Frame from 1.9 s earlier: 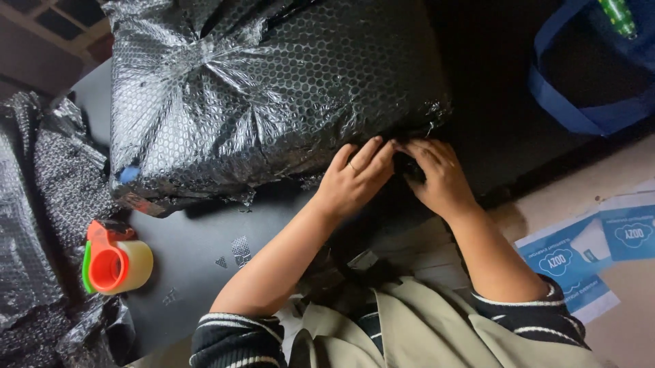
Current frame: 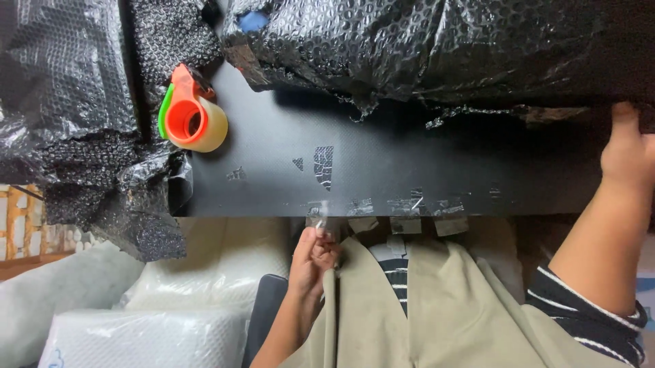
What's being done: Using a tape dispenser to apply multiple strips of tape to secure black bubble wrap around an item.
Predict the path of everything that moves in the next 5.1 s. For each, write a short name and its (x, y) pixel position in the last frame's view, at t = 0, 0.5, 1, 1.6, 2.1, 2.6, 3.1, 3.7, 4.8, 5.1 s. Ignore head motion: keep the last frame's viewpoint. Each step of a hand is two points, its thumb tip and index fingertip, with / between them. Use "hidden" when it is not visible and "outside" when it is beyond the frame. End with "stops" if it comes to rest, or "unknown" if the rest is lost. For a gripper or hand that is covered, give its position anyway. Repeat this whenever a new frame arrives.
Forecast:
large package in black bubble wrap: (430, 36) (482, 15) outside outside outside outside outside outside (419, 10) (448, 12)
strip of clear tape: (319, 216) (338, 247) (611, 103) (613, 60) (603, 63) hidden hidden hidden hidden hidden
left hand: (313, 230)/(318, 237) (338, 254)/(328, 253) (628, 137)/(624, 151) (609, 108)/(634, 37) (603, 76)/(607, 44) (467, 137)/(491, 118) (469, 127)/(476, 124) (352, 193)/(348, 158) (333, 190)/(288, 117) (210, 111)/(161, 99)
right hand: (626, 100)/(645, 93) (645, 106)/outside (618, 97)/outside (631, 104)/outside (590, 110)/outside (634, 115)/outside (624, 120)/outside (528, 164)/(618, 129) (598, 94)/(617, 97) (405, 249)/(429, 220)

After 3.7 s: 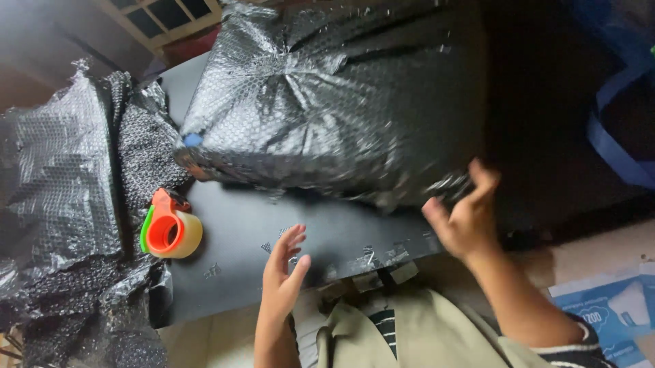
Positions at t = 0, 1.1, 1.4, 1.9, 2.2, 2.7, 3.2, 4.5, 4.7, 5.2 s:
large package in black bubble wrap: (338, 100) (321, 121) (339, 119) (331, 122) (333, 134) (332, 135) (334, 127) (330, 129) stops
left hand: (306, 256)/(298, 229) (291, 257)/(246, 208) (182, 215)/(143, 214) (268, 234)/(265, 206) (321, 246)/(303, 200) (265, 181)/(270, 184) (326, 215)/(321, 213) (352, 211)/(369, 198) (353, 212)/(378, 196) (352, 214)/(369, 206)
right hand: (430, 203)/(478, 166) (458, 146)/(472, 145) (361, 295)/(373, 264) (370, 304)/(343, 273) (414, 267)/(390, 246) (392, 224)/(387, 216) (342, 107)/(346, 106) (381, 211)/(380, 210) (386, 228)/(388, 224) (378, 164)/(387, 159)

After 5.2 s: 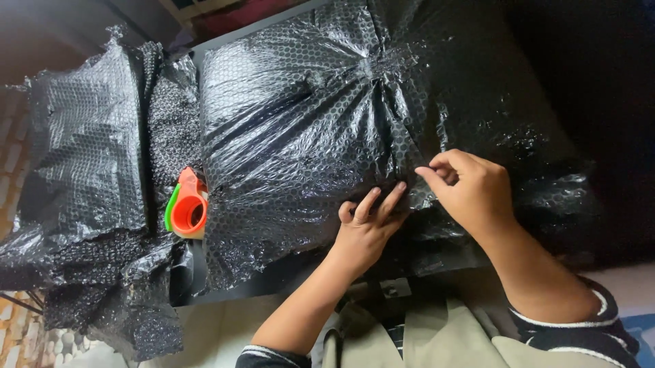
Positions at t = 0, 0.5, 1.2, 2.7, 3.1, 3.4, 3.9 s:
large package in black bubble wrap: (368, 128) (365, 128) (380, 129) (382, 133) (375, 128) (376, 122) (375, 120)
left hand: (385, 219)/(404, 213) (388, 237)/(396, 226) (372, 254)/(368, 216) (354, 207)/(358, 201) (338, 194)/(347, 189) (343, 197)/(345, 190) (326, 191)/(339, 184)
right hand: (422, 170)/(434, 166) (436, 177)/(437, 178) (409, 234)/(398, 202) (377, 185)/(383, 187) (384, 188)/(384, 176) (381, 197)/(381, 187) (406, 183)/(419, 196)

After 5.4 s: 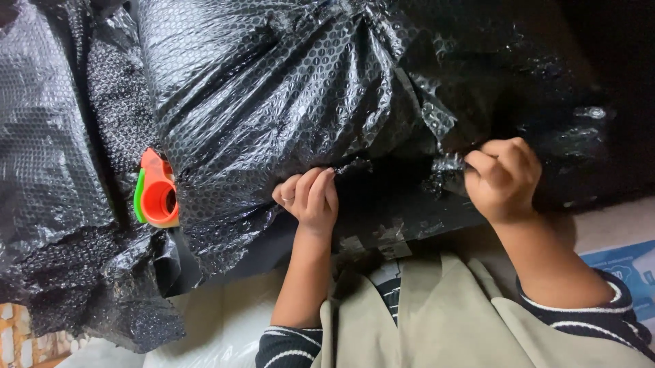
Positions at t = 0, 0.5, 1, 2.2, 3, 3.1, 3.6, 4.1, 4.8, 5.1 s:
large package in black bubble wrap: (360, 87) (360, 84) (366, 83) (366, 82) (369, 81) (369, 80) (375, 79) (376, 80) (380, 71) (380, 73)
left hand: (326, 170)/(331, 167) (327, 170)/(338, 174) (331, 176)/(338, 177) (338, 181)/(338, 176) (395, 198)/(397, 200) (398, 194)/(396, 197) (392, 167)/(393, 163) (394, 171)/(394, 167) (385, 168)/(389, 161) (386, 171)/(394, 158)
right hand: (483, 152)/(469, 158) (415, 189)/(432, 159) (426, 174)/(434, 153) (437, 199)/(441, 163) (420, 180)/(416, 168) (412, 190)/(417, 170) (414, 185)/(411, 170) (450, 179)/(447, 177) (443, 128)/(445, 133) (450, 130)/(438, 125)

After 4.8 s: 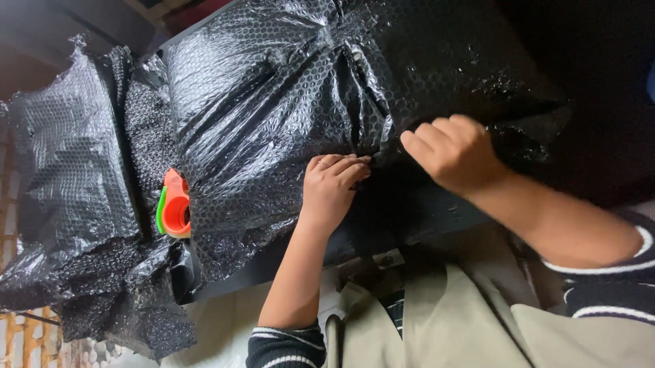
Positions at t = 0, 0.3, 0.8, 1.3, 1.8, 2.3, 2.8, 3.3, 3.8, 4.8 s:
large package in black bubble wrap: (350, 92) (350, 94) (354, 94) (353, 118) (353, 116) (354, 110) (355, 107) (356, 107) (350, 115) (347, 120)
strip of clear tape: (351, 266) (351, 266) (351, 266) (351, 266) (351, 266) (351, 266) (351, 266) (351, 266) (341, 255) (323, 258)
left hand: (362, 174)/(365, 167) (362, 176)/(369, 165) (358, 240)/(355, 234) (350, 263)/(348, 257) (339, 194)/(343, 181) (341, 193)/(341, 189) (335, 187)/(333, 177) (320, 174)/(322, 180) (335, 243)/(326, 241) (301, 250)/(308, 250)
right hand: (405, 136)/(409, 141) (413, 137)/(402, 134) (423, 134)/(403, 131) (420, 153)/(408, 134) (416, 156)/(406, 136) (396, 168)/(386, 158) (405, 150)/(393, 158) (387, 165)/(397, 155) (389, 157)/(398, 156) (388, 155)/(399, 157)

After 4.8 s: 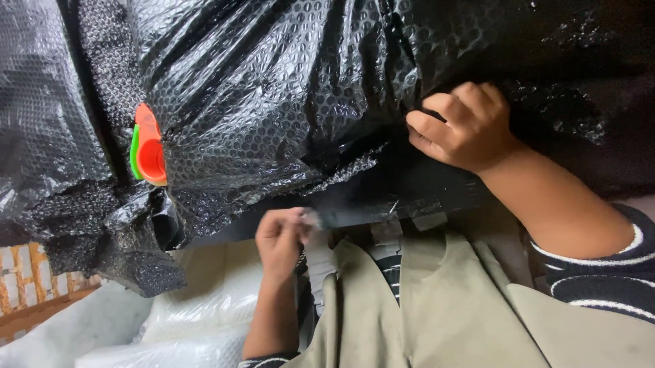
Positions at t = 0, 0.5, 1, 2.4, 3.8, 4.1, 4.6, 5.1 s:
large package in black bubble wrap: (358, 61) (366, 52) (375, 55) (396, 39) (376, 45) (375, 42) (376, 44) (361, 64)
strip of clear tape: (315, 221) (389, 259) (356, 256) (361, 139) (377, 112) (375, 116) (371, 132) (392, 104)
left hand: (291, 214)/(299, 214) (382, 250)/(379, 250) (350, 251)/(359, 229) (364, 151)/(380, 145) (371, 119)/(373, 78) (362, 108)/(351, 80) (278, 204)/(231, 198) (226, 225)/(223, 198)
right hand: (405, 114)/(420, 117) (406, 118)/(419, 119) (407, 120)/(420, 120) (422, 117)/(419, 114) (411, 131)/(398, 102) (445, 115)/(440, 120) (436, 119)/(442, 106) (470, 76)/(474, 62)

